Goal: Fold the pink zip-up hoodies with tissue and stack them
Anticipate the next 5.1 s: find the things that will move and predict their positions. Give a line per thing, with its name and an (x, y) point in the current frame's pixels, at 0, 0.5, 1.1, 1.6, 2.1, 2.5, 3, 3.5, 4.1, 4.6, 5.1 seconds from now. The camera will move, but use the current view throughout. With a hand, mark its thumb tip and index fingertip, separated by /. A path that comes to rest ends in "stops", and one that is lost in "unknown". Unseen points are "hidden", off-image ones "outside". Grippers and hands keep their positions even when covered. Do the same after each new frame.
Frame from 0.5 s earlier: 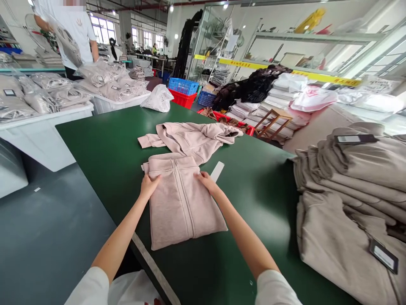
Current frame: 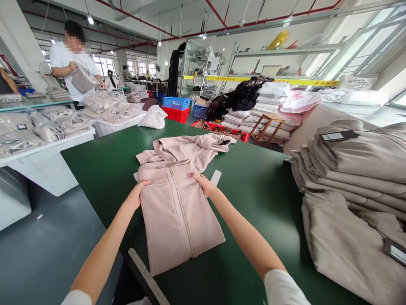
pink zip-up hoodie with tag: (178, 213) (181, 202) (195, 231) (212, 265) (212, 264) (211, 264) (208, 263) (212, 251) (324, 251) outside outside
left hand: (152, 179)/(152, 181) (192, 239)/(192, 222) (187, 204)/(179, 197) (188, 216)/(184, 208) (189, 219)/(184, 212) (216, 251)/(213, 244) (171, 259)/(162, 268) (181, 229)/(178, 230) (264, 219)/(249, 208) (371, 229)/(355, 223) unknown
right hand: (187, 174)/(188, 174) (208, 193)/(207, 187) (230, 283)/(223, 274) (247, 277)/(245, 267) (246, 286)/(244, 273) (246, 287)/(244, 274) outside (242, 253)/(238, 259) (374, 254)/(356, 246) outside outside

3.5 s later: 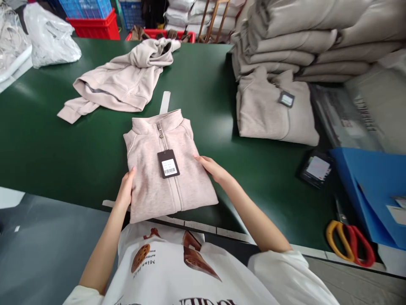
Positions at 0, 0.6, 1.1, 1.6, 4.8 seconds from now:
pink zip-up hoodie with tag: (167, 168) (221, 126) (285, 98) (282, 102) (280, 99)
pink zip-up hoodie with tag: (124, 79) (124, 79) (124, 79) (124, 79) (170, 134)
left hand: (138, 168)/(140, 170) (196, 118)/(186, 116) (270, 89)/(261, 90) unknown
right hand: (189, 156)/(190, 161) (267, 101)/(258, 103) (322, 83)/(322, 88) (325, 78)/(316, 90) (175, 122)/(168, 121)

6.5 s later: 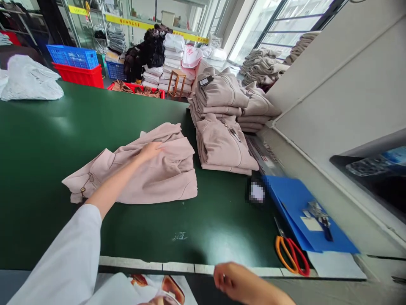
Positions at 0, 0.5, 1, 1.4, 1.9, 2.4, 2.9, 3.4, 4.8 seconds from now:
pink zip-up hoodie with tag: (145, 171) (134, 199) (140, 177) (135, 161) (135, 159) (137, 159) (134, 160) (131, 160) (144, 172)
left hand: (164, 147)/(161, 149) (134, 219)/(134, 220) (132, 171)/(129, 159) (127, 162)/(129, 163) (166, 175)/(168, 164) (157, 171)/(157, 174) (156, 171)/(156, 175) (153, 190)/(151, 194) unknown
right hand: (222, 285)/(218, 289) (173, 156)/(177, 165) (172, 143)/(171, 144) (177, 155)/(178, 163) (199, 196)/(202, 199) (182, 173)/(180, 168) (198, 194)/(197, 194) (222, 301)/(227, 303) (209, 184)/(209, 188)

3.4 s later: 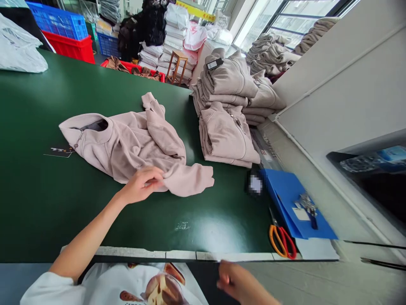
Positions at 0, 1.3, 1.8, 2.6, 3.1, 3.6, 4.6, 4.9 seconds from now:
pink zip-up hoodie with tag: (134, 148) (146, 161) (144, 166) (145, 170) (148, 169) (144, 180) (144, 198) (146, 199)
right hand: (224, 286)/(229, 288) (214, 176)/(212, 180) (210, 174)/(210, 180) (216, 194)/(217, 191) (216, 191)/(212, 186) (226, 196)/(223, 206) (192, 150)/(195, 149) (191, 158)/(188, 154)

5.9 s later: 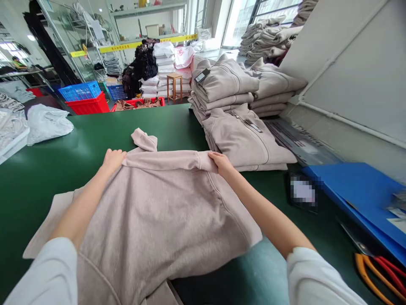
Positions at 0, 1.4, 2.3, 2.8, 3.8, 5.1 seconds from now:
pink zip-up hoodie with tag: (151, 216) (145, 205) (147, 214) (143, 218) (143, 219) (161, 225)
left hand: (125, 156)/(125, 156) (161, 173)/(152, 165) (156, 286)/(151, 294) (230, 272)/(231, 277) (235, 264)/(230, 259) unknown
right hand: (206, 151)/(206, 154) (250, 224)/(262, 238) (180, 184)/(178, 177) (183, 178)/(184, 168) (185, 162)/(184, 154) (163, 182)/(160, 177)

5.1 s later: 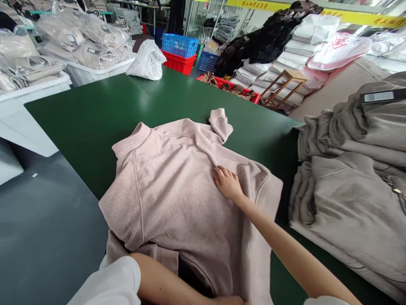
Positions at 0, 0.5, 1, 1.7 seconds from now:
pink zip-up hoodie with tag: (184, 202) (188, 197) (184, 190) (183, 189)
right hand: (217, 175)/(216, 167) (223, 188)/(226, 176) (224, 139)/(226, 140) (231, 104)/(236, 97)

